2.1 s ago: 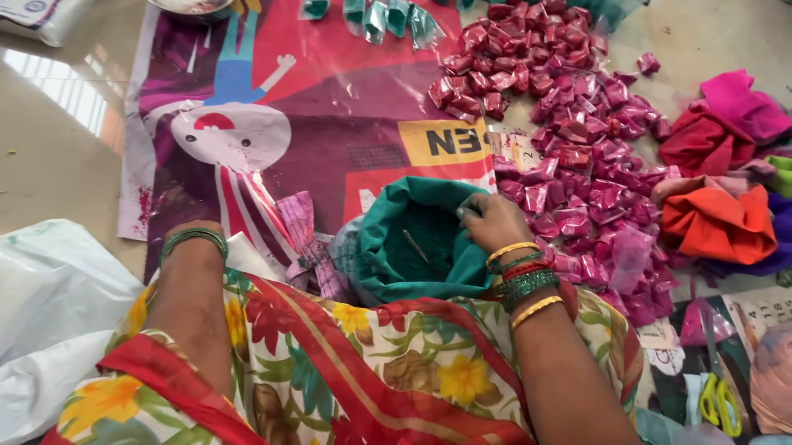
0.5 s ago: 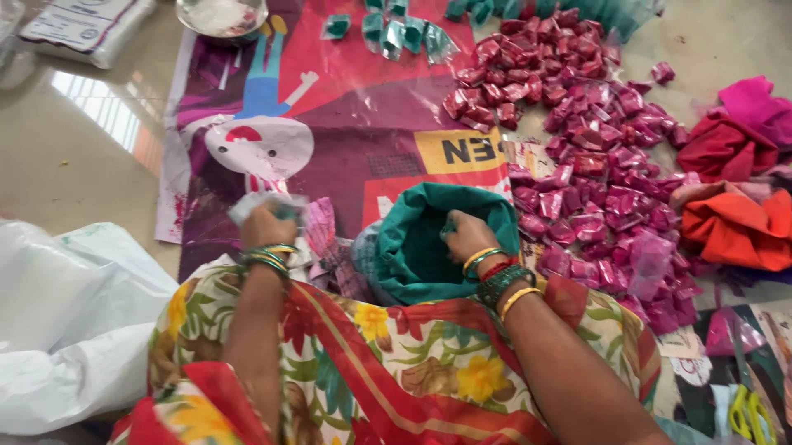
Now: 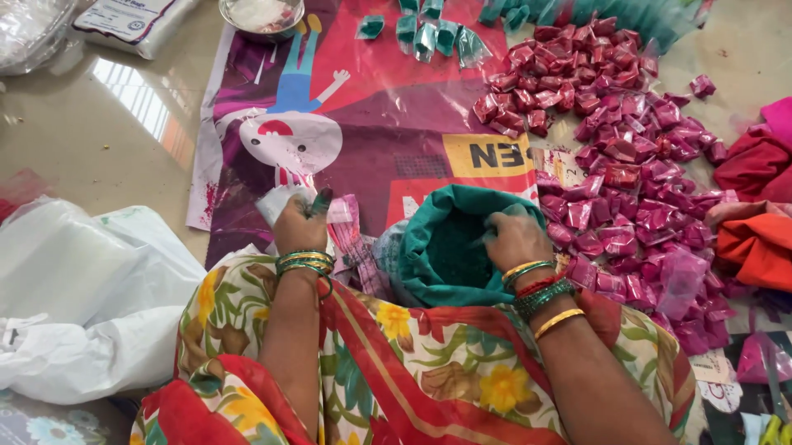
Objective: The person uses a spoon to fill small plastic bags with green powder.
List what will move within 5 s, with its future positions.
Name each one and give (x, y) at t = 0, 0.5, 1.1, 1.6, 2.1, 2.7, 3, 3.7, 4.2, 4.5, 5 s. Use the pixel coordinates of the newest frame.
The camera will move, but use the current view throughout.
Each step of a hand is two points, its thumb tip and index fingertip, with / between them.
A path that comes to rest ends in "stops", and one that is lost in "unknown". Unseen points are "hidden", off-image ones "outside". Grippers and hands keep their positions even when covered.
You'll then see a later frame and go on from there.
small clear plastic bag: hidden (428, 244) (422, 258) (425, 274) (425, 306) (412, 292) (402, 280) (442, 237) (429, 225) (409, 234) (402, 249)
stack of empty clear plastic bags: (285, 206) (304, 229) stops
left hand: (333, 192)/(311, 210) (386, 214)/(395, 225) (412, 235)/(395, 240) (427, 248)/(416, 253) (422, 251)/(417, 248) (427, 241)/(427, 253) (417, 237)/(416, 231) (412, 234)/(396, 209) (381, 217)/(395, 169) (412, 227)/(413, 205) (383, 222)/(391, 222)
right hand: (486, 232)/(487, 217) (444, 245)/(440, 200) (454, 239)/(446, 207) (436, 269)/(429, 260) (442, 287)/(434, 283) (444, 267)/(430, 261) (437, 270)/(421, 262) (436, 295)/(423, 234) (436, 284)/(417, 245) (455, 258)/(417, 238) (461, 275)/(443, 267)

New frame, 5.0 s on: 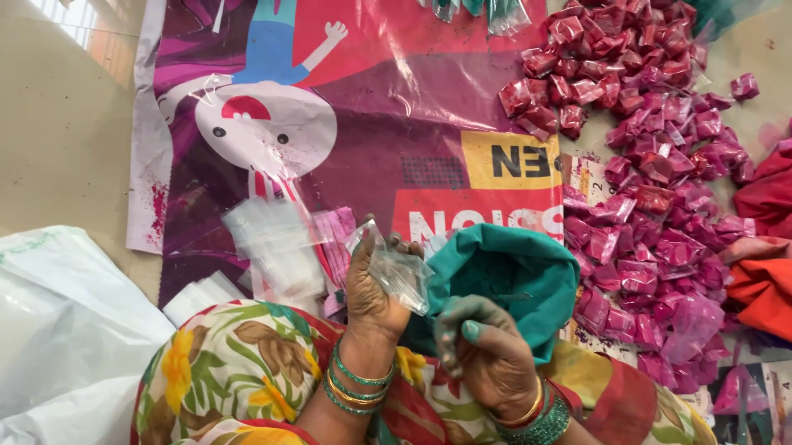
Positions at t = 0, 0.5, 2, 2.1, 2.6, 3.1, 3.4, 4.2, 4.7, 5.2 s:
small metal spoon: hidden hidden (534, 302) (532, 295) (527, 290) (463, 322) (520, 334) (517, 288) (527, 296) (476, 369)
small clear plastic bag: (394, 269) (403, 277) (407, 270) (404, 270) (412, 268) (409, 265) (406, 263) (411, 267) stops
right hand: (473, 324)/(449, 311) (454, 308)/(444, 284) (534, 292)/(542, 299) (535, 287)/(542, 293) (583, 287)/(588, 292) (502, 328)/(506, 330) (552, 364)/(558, 373) (554, 285)/(560, 287) (592, 304)/(599, 314) (489, 384)/(491, 393)

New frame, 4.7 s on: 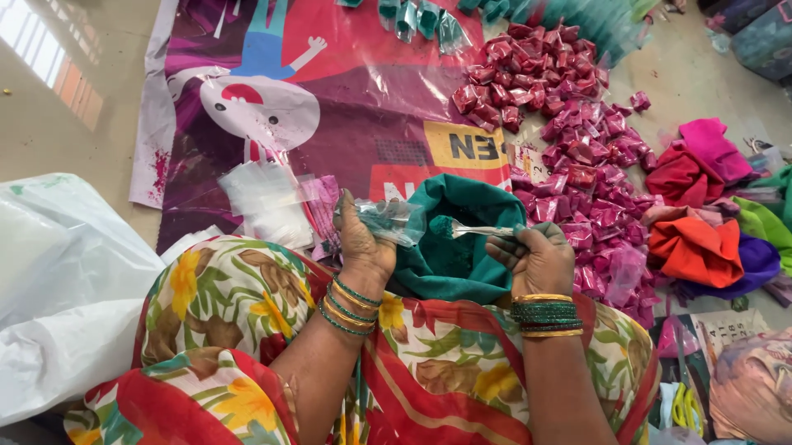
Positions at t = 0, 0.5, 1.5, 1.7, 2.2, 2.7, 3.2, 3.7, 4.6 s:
small metal spoon: (475, 230) (437, 249) (478, 244) (484, 235) (414, 218) (479, 252) (471, 246) (479, 230) (498, 232)
small clear plastic bag: (386, 220) (386, 222) (391, 219) (391, 216) (385, 214) (380, 213) (386, 212) (386, 210) (378, 203)
left hand: (342, 194)/(361, 197) (341, 195)/(366, 198) (343, 191)/(370, 194) (339, 189)/(373, 189) (338, 193)/(365, 186) (335, 197)/(358, 189) (334, 197)/(356, 188) (336, 195)/(362, 186) (334, 194)/(376, 179)
right hand: (523, 227)/(528, 232) (447, 260)/(449, 264) (514, 238)/(519, 243) (526, 233)/(529, 236) (440, 229)/(446, 232) (501, 238)/(509, 243) (488, 240)/(496, 244) (524, 231)/(531, 235) (502, 232)/(503, 230)

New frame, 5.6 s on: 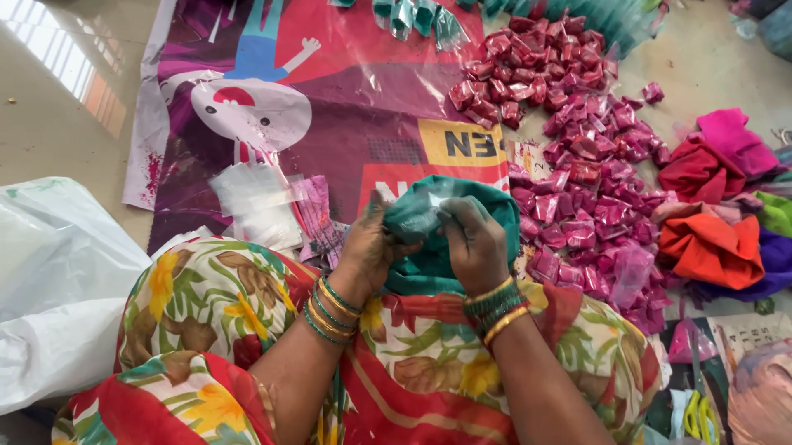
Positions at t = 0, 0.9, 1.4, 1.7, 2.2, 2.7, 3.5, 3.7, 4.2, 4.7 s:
small metal spoon: (443, 215) (480, 227) (445, 249) (455, 245) (467, 244) (462, 225) (416, 217) (436, 207) (490, 219) (461, 251)
small clear plastic bag: (415, 215) (380, 229) (376, 227) (377, 226) (378, 226) (380, 226) (389, 222) (399, 212) (396, 192) (394, 200)
left hand: (370, 195)/(399, 205) (347, 205)/(356, 201) (342, 204)/(353, 202) (343, 204)/(355, 201) (343, 202)/(355, 199) (336, 206)/(356, 201) (327, 192)/(374, 200) (352, 187)/(375, 198) (370, 196)/(376, 198) (364, 191)/(381, 201)
right hand: (446, 219)/(446, 210) (463, 227)/(465, 208) (439, 254)/(441, 241) (451, 244)/(449, 242) (486, 235)/(480, 231) (506, 214)/(495, 211) (442, 229)/(431, 213) (458, 216)/(456, 201) (531, 218)/(525, 208) (458, 247)/(451, 247)

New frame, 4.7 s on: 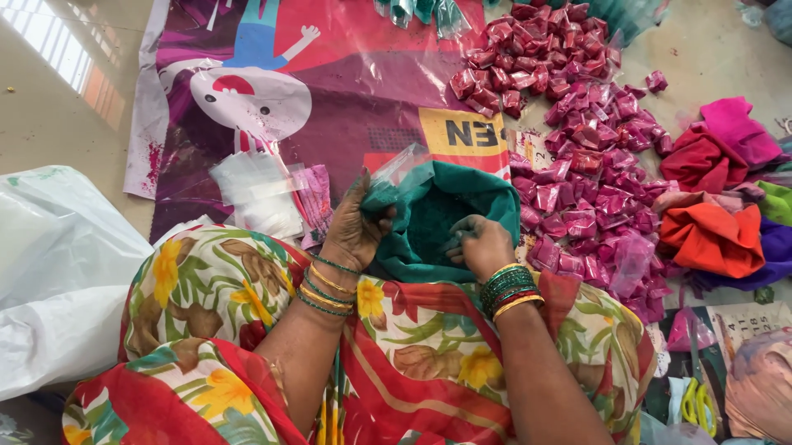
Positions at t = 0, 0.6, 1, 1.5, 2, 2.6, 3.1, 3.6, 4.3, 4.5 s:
small metal spoon: (463, 235) (482, 216) (470, 176) (486, 222) hidden hidden hidden hidden hidden hidden
small clear plastic bag: (395, 182) (403, 187) (402, 189) (386, 178) (431, 185) (459, 181) (442, 177) (442, 90) hidden hidden
left hand: (363, 173)/(381, 184) (373, 175)/(380, 181) (367, 171)/(385, 184) (355, 169)/(380, 180) (381, 169)/(416, 183) (411, 197)/(405, 177) (423, 195)/(428, 172) (347, 155)/(353, 160) (351, 141)/(325, 128) (352, 139)/(320, 124)
right hand: (460, 231)/(453, 231) (526, 210)/(517, 205) (505, 176)/(499, 164) (523, 214)/(516, 200) (436, 202)/(431, 195) (477, 191)/(469, 186) (456, 203)/(449, 186) (465, 60)/(460, 62) (331, 109)/(328, 102) (295, 169)/(299, 144)

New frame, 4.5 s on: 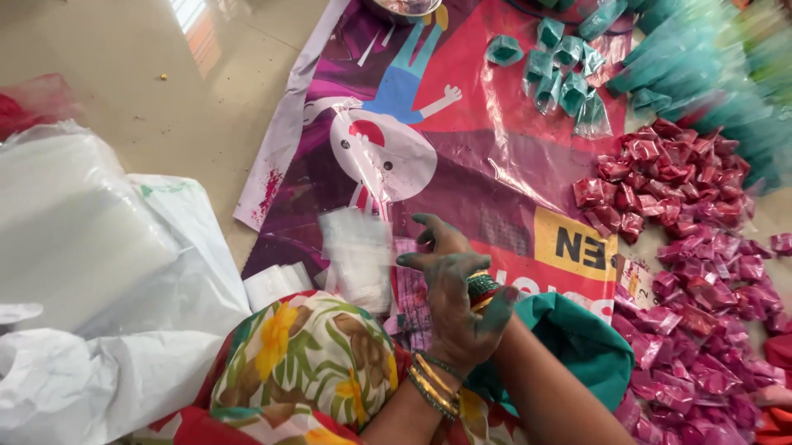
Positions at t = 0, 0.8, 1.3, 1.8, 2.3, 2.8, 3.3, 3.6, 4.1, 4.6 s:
small clear plastic bag: hidden hidden (559, 320) (584, 359) (569, 411) (550, 420) (567, 395) (586, 369) (548, 404) (473, 332)
left hand: (511, 286)/(483, 258) (490, 259)/(476, 237) (512, 267)/(490, 250) (544, 334)/(538, 336) (566, 402)/(545, 387) (566, 398)/(551, 386) outside (553, 409)/(543, 390) (548, 395)/(534, 303) (473, 304)/(481, 301)
right hand: (405, 253)/(414, 224) (400, 248)/(408, 248) (608, 344)/(603, 340) (636, 386)/(636, 376) (585, 426)/(585, 413) (556, 443)/(563, 416) (549, 430)/(551, 420) (548, 415)/(563, 367) outside/(545, 399) (607, 425)/(564, 393)

